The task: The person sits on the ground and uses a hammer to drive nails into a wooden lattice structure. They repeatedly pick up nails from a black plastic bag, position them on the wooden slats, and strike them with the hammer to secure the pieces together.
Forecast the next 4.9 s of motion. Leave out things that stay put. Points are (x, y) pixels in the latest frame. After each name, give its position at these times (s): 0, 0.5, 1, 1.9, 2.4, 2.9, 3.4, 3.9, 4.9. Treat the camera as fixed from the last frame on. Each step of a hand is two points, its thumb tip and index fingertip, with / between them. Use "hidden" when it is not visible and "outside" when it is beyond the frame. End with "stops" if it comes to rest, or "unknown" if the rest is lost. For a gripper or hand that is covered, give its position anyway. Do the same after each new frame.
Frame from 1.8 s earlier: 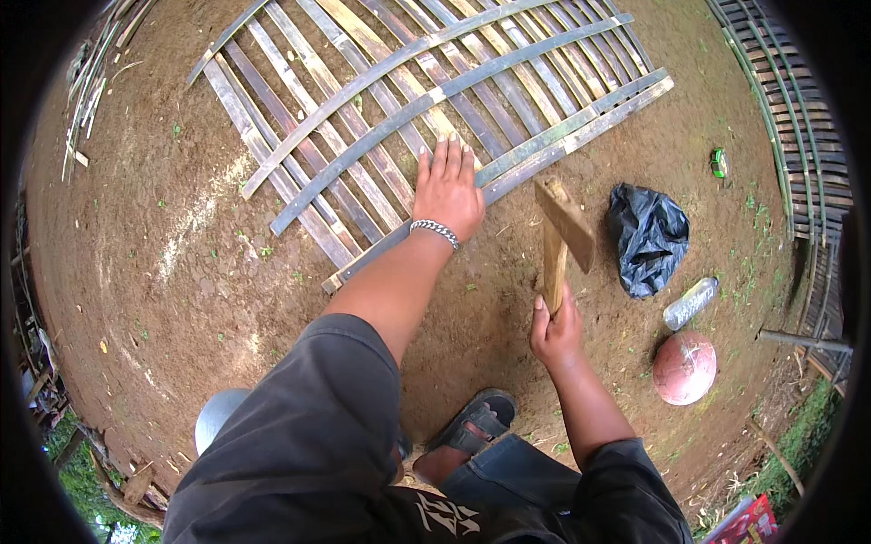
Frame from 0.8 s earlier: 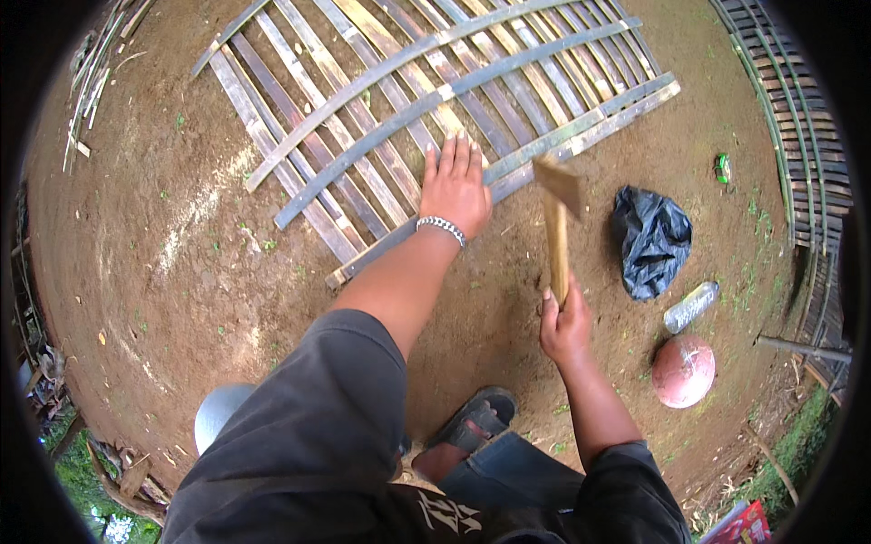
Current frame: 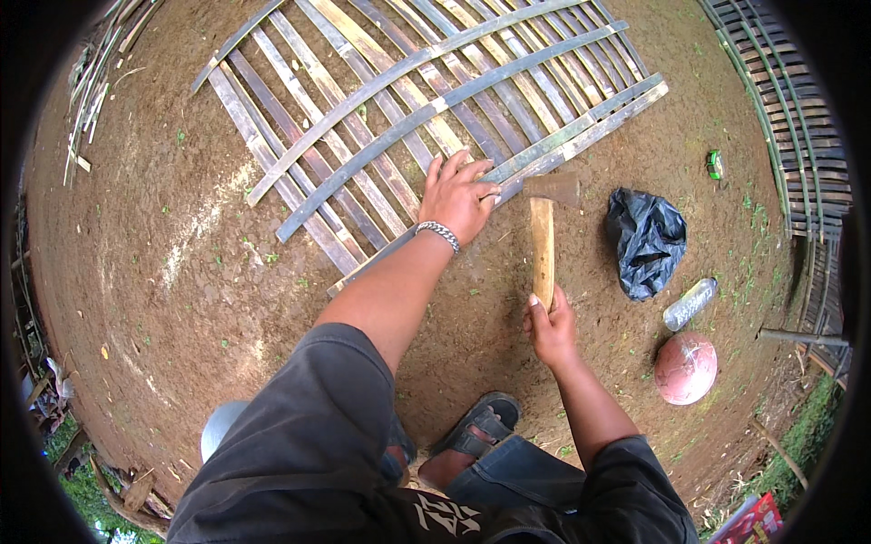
wooden-handled hatchet used as a hammer: (544, 228) (528, 231) (539, 223) (590, 204) (647, 227) (591, 316) (620, 383) stops
left hand: (491, 198)/(493, 193) (488, 198)/(490, 195) (465, 190)/(469, 154) (467, 191)/(465, 153) (464, 191)/(461, 152) (464, 187)/(466, 149) (405, 270)/(408, 243) (390, 392)/(381, 383) (416, 206)/(423, 190)
right hand: (528, 298)/(534, 279) (536, 300)/(548, 275) (546, 293)/(555, 263) (565, 283)/(583, 256) (558, 284)/(571, 260) (596, 366)/(609, 340) (621, 340)/(638, 320) (599, 229)/(591, 214) (659, 234)/(660, 233)

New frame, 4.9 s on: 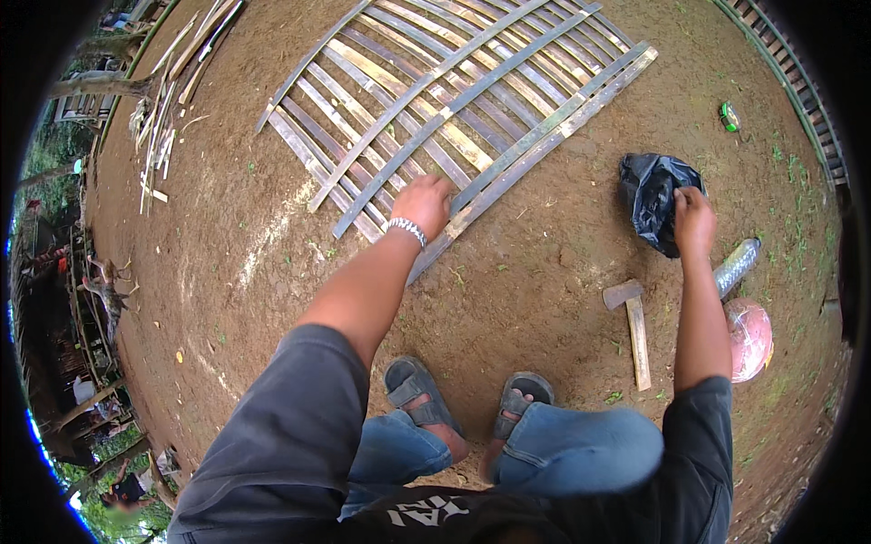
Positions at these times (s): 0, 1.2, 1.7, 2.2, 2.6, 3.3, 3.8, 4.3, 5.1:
small metal nail: hidden (622, 280) (606, 286) (604, 285) hidden hidden hidden hidden hidden
left hand: (443, 198)/(448, 186) (454, 188)/(469, 172) (443, 178)/(454, 164) (447, 181)/(457, 170) (451, 180)/(462, 167) (452, 182)/(463, 169) (454, 180)/(465, 168) (456, 178)/(464, 157) unknown
right hand: (678, 193)/(681, 193) (621, 284)/(623, 282) (608, 288)/(609, 287) (603, 289)/(605, 287) (541, 274)/(543, 268) (498, 244)/(501, 240) (498, 244)/(501, 239) (499, 245)/(501, 240) (498, 251)/(502, 247)

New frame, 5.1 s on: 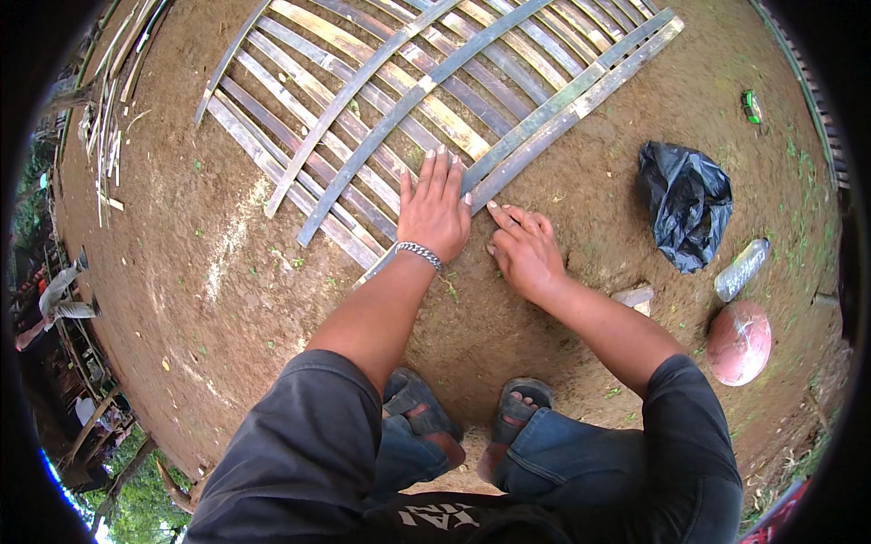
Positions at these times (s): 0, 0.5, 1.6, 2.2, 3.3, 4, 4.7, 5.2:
small metal nail: hidden hidden hidden hidden hidden (507, 211) (470, 134) (491, 148)

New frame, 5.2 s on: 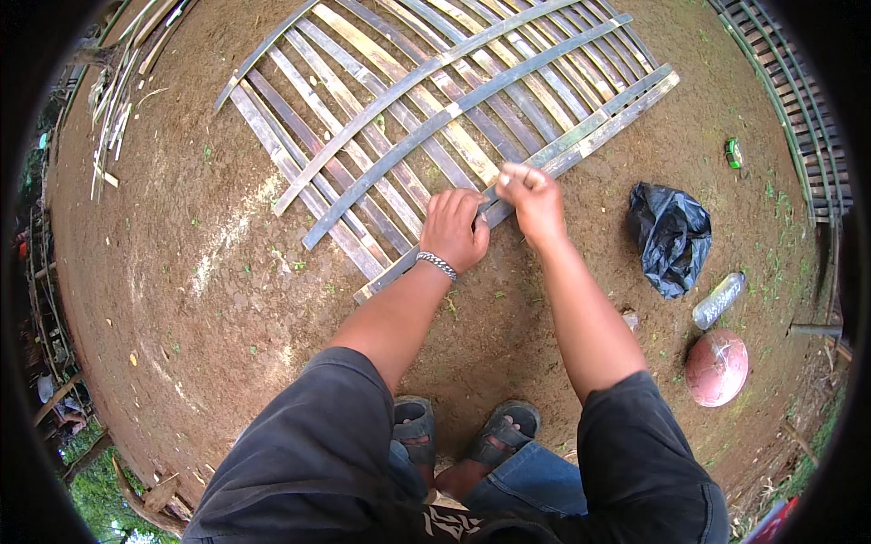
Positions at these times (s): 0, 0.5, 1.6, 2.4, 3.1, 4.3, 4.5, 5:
wooden-handled hatchet used as a hammer: (630, 320) (630, 320) (622, 344) (612, 337) (523, 245) (527, 246) (536, 245) (537, 248)
small metal nail: (498, 178) (488, 208) (489, 214) (490, 215) (491, 219) (490, 216) hidden hidden
left hand: (481, 221)/(483, 200) (486, 220)/(489, 195) (487, 218)/(484, 216) (487, 220)/(483, 219) (486, 217)/(483, 220) (487, 219)/(484, 220) (487, 223)/(485, 206) (481, 223)/(464, 178)
right hand: (503, 175)/(499, 168) (494, 214)/(493, 208) (618, 390)/(634, 366) (598, 384)/(608, 372) (544, 312)/(552, 287) stops

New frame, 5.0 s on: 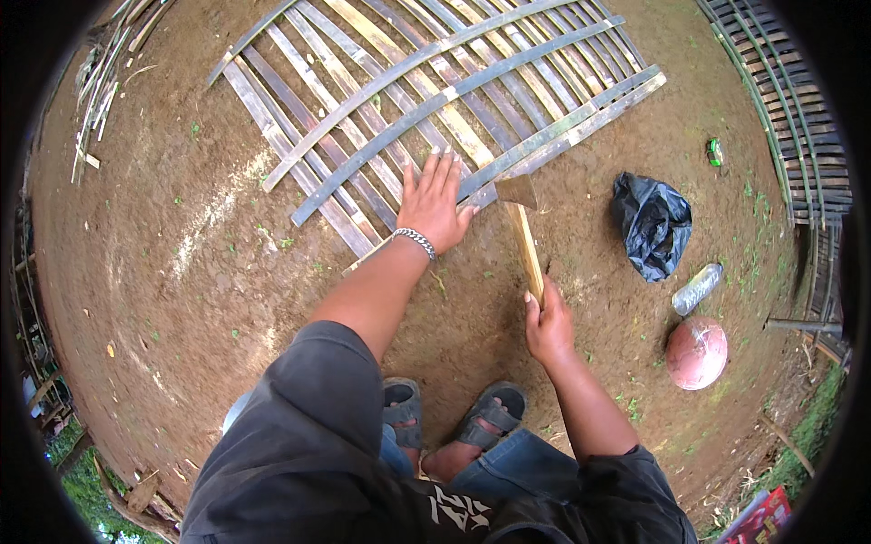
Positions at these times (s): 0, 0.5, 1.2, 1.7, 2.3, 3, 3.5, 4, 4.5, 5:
wooden-handled hatchet used as a hammer: (523, 231) (510, 228) (513, 229) (543, 226) (529, 215) (556, 269) (570, 313) stops
small metal nail: hidden hidden hidden hidden hidden hidden hidden hidden (652, 235) (563, 259)
right hand: (528, 297)/(539, 272) (528, 294)/(536, 267) (527, 296)/(534, 269) (533, 288)/(544, 260) (534, 280)/(546, 254) (563, 322)/(574, 291) (662, 225)/(660, 218) (647, 216)/(649, 207) (653, 236)/(654, 233) (567, 264)/(569, 259)

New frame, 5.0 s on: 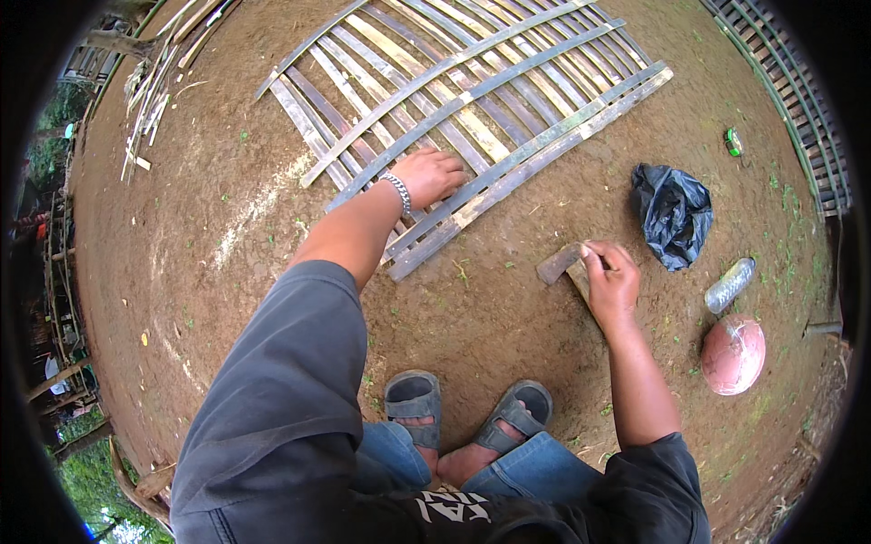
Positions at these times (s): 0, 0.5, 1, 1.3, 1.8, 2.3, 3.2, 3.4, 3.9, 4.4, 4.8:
small metal nail: (584, 246) (547, 258) (543, 259) (544, 258) (540, 256) (521, 252) (487, 214) (485, 212) (488, 207) stops
left hand: (451, 191)/(464, 177) (452, 189)/(466, 177) (453, 191)/(467, 179) (455, 191)/(467, 179) (452, 188)/(467, 173) (459, 198)/(445, 168) (476, 218)/(475, 198) (479, 221)/(479, 208) (478, 211)/(480, 209) stops
right hand: (588, 251)/(590, 247) (552, 263)/(552, 257) (548, 263)/(548, 257) (548, 263)/(549, 257) (544, 261)/(545, 255) (526, 260)/(528, 254) (495, 217)/(497, 215) (493, 213)/(498, 215) (493, 208)/(496, 208) stops

